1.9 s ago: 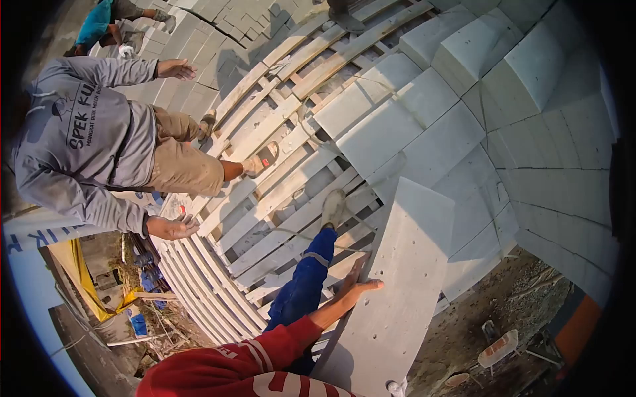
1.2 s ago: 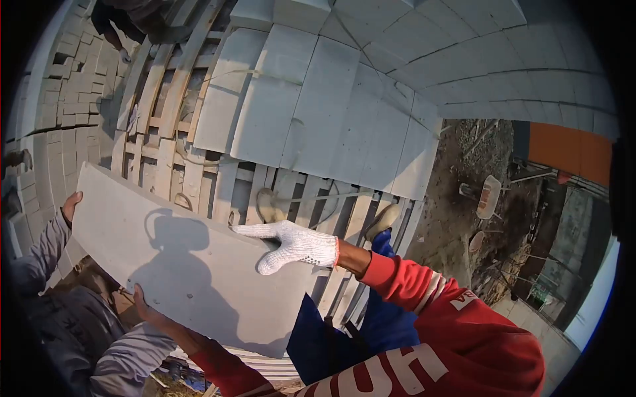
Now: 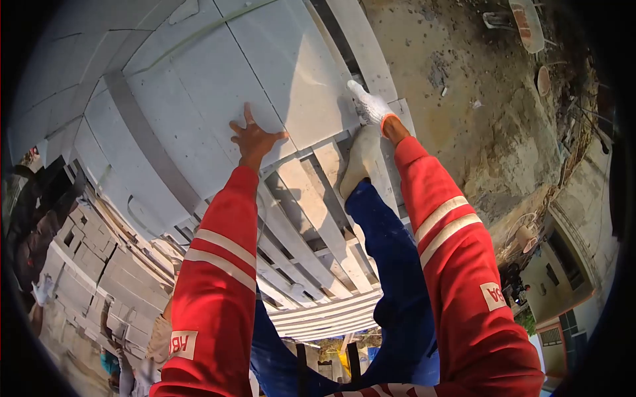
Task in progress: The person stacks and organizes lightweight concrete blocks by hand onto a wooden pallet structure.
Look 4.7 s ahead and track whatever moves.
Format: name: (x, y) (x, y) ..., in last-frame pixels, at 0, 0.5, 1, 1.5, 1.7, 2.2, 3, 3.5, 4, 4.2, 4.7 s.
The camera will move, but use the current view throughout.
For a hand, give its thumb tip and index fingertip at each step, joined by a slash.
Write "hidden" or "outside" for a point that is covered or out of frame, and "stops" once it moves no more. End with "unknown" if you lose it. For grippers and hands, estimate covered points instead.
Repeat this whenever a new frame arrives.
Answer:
light grey concrete block: (293, 65) (294, 67) (291, 67) (287, 59) (265, 249) outside outside hidden hidden hidden hidden
light grey concrete block: (221, 94) (221, 94) (221, 94) (221, 94) (221, 94) (221, 94) (221, 94) (221, 94) (241, 111) (233, 111) (196, 109)
left hand: (281, 138)/(255, 110) (287, 140)/(254, 113) (286, 128)/(273, 131) (257, 102)/(271, 96) (271, 252)/(293, 225) outside/(215, 390) outside/(158, 396) (193, 294)/(209, 283) (233, 155)/(249, 157) (229, 170)/(248, 171) (179, 148)/(198, 140)
right hand: (349, 90)/(355, 104) (349, 94)/(346, 110) (357, 104)/(351, 113) (341, 47)/(329, 52) (411, 203)/(386, 168) outside/(203, 390) (132, 382)/(141, 375) (298, 168)/(302, 178) (283, 138)/(298, 134) (284, 142)/(297, 134) (232, 101)/(242, 102)

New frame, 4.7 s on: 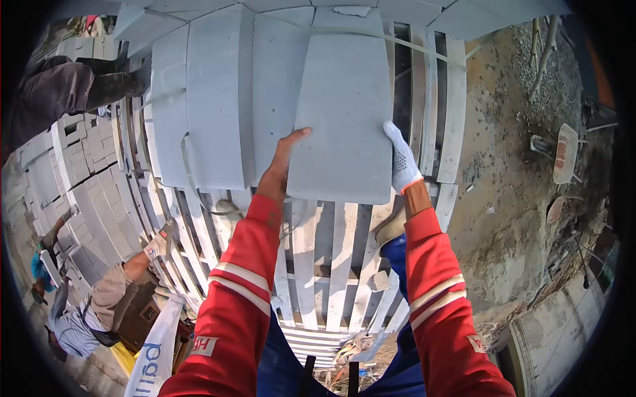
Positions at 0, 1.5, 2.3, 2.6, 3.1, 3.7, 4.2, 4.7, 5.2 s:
light grey concrete block: (344, 107) (80, 348) hidden hidden hidden hidden hidden hidden hidden
light grey concrete block: (217, 99) (217, 99) (217, 99) (217, 99) (220, 137) (216, 178) (189, 343) (106, 315) (121, 311)
left hand: (309, 127)/(317, 130) (97, 361)/(100, 351) (72, 300)/(81, 286) (216, 213)/(233, 210) (201, 190)/(208, 171) (184, 268)/(200, 259) outside/(170, 362) (138, 384)/(141, 372) (123, 337)/(132, 327)
right hand: (385, 125)/(376, 127) (66, 331)/(75, 308) (136, 283)/(148, 276) (283, 203)/(287, 203) (266, 164)/(283, 153) (202, 155)/(226, 149) (130, 340)/(150, 326) (79, 335)/(80, 311) (97, 337)/(88, 304)

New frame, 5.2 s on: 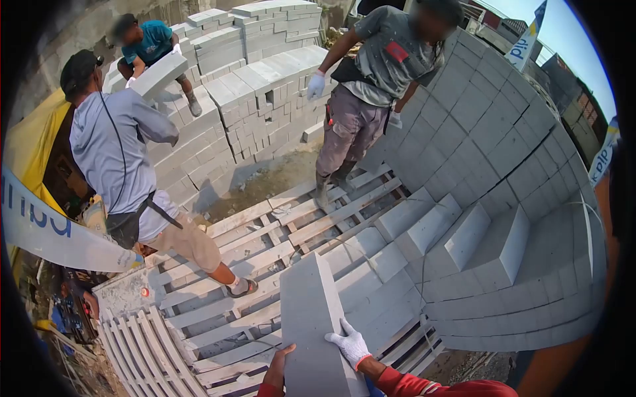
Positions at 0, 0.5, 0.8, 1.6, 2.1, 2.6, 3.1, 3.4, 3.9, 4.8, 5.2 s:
light grey concrete block: (316, 332) (324, 335) (310, 318) (290, 303) (310, 274) hidden hidden hidden hidden hidden hidden
light grey concrete block: (390, 316) (390, 316) (390, 316) (390, 316) (390, 316) (390, 316) (377, 328) (380, 332) (398, 334) (300, 299) (258, 270)
left hand: (296, 344)/(303, 344) (296, 343)/(298, 341) (275, 331)/(277, 324) (245, 314)/(247, 311) (218, 288)/(221, 279) (341, 332)/(338, 336) (343, 335)/(349, 332) (356, 334)/(356, 333) (377, 351)/(367, 350) (277, 371)/(278, 362) (263, 374)/(268, 359)
right hand: (329, 338)/(347, 321) (333, 335)/(345, 324) (319, 320)/(332, 305) (298, 302)/(304, 297) (308, 271)/(294, 267) (395, 349)/(393, 349) (385, 339)/(384, 337) (392, 337)/(388, 334) (417, 334)/(409, 332) (325, 291)/(325, 290) (272, 267)/(284, 261)

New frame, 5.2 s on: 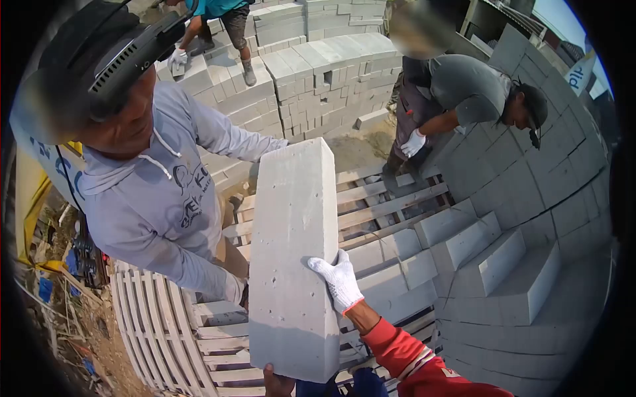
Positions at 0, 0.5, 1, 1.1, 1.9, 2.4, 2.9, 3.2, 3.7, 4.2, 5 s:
light grey concrete block: (393, 282) (393, 282) (393, 282) (393, 282) (386, 286) (391, 296) (379, 333) (371, 343) (343, 324) (294, 286) hidden
left hand: (270, 364)/(279, 348) (263, 352)/(272, 333) (320, 262)/(308, 256) (342, 278)/(329, 274) (355, 286)/(358, 285) (367, 307)/(362, 305) (377, 351)/(357, 348) (372, 356)/(350, 354) unknown
right hand: (312, 261)/(324, 254) (311, 246)/(309, 249) (392, 351)/(391, 350) (391, 352)/(390, 350) (384, 307)/(376, 309) (403, 307)/(395, 304) (401, 334)/(390, 333) (399, 332)/(389, 331) unknown

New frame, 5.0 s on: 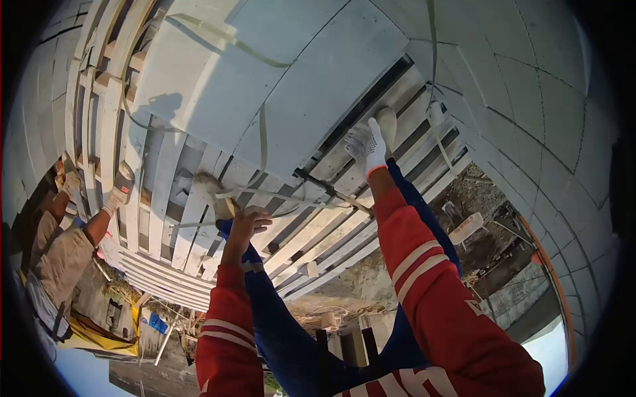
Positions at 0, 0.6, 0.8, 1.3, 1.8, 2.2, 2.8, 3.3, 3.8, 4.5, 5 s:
light grey concrete block: (323, 89) (320, 99) (312, 120) (281, 355) (95, 388) hidden hidden hidden hidden hidden hidden
light grey concrete block: (253, 65) (253, 65) (253, 65) (253, 65) (253, 65) (253, 65) (253, 65) (253, 65) (245, 64) (150, 229) (178, 377)
left hand: (250, 208)/(257, 207) (232, 170)/(238, 157) (259, 191)/(254, 180) outside/(206, 385) outside outside unknown
right hand: (370, 119)/(354, 124) (363, 96)/(347, 88) (383, 83)/(364, 79) (386, 322)/(347, 297) unknown

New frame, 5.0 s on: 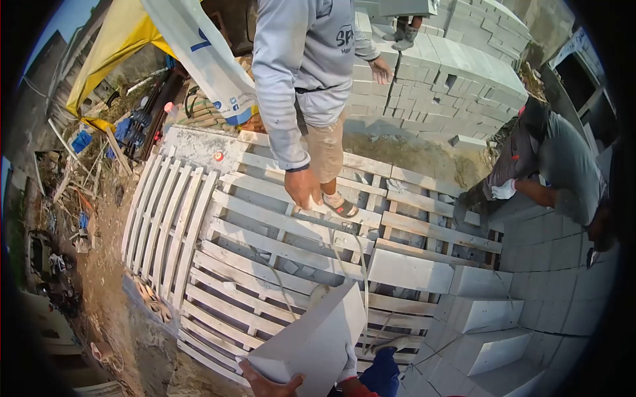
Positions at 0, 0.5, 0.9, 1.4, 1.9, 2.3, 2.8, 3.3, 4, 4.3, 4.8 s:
light grey concrete block: (308, 347) (363, 285) (383, 265) (409, 200) hidden hidden hidden hidden hidden hidden hidden
light grey concrete block: (410, 272) (410, 272) (410, 272) (410, 272) (410, 272) (410, 274) (409, 281) (401, 310) (464, 260) (472, 256) (462, 205)
left hand: (302, 375)/(264, 359) (254, 361)/(252, 331) (270, 338)/(277, 314) (371, 259)/(358, 248) (392, 252)/(376, 245) (373, 241)/(366, 239) (389, 269)/(373, 261) (360, 319)/(349, 314) (348, 342)/(330, 322) (356, 340)/(333, 316) (415, 258)/(396, 239)
right hand: (352, 344)/(336, 338) (406, 289)/(396, 273) (417, 256)/(416, 241) (436, 245)/(415, 236) (426, 302)/(411, 303) (426, 289)/(419, 282) (433, 292)/(425, 288) (430, 314)/(419, 311) (507, 247)/(481, 244) (512, 216)/(487, 218) (485, 285)/(475, 286)

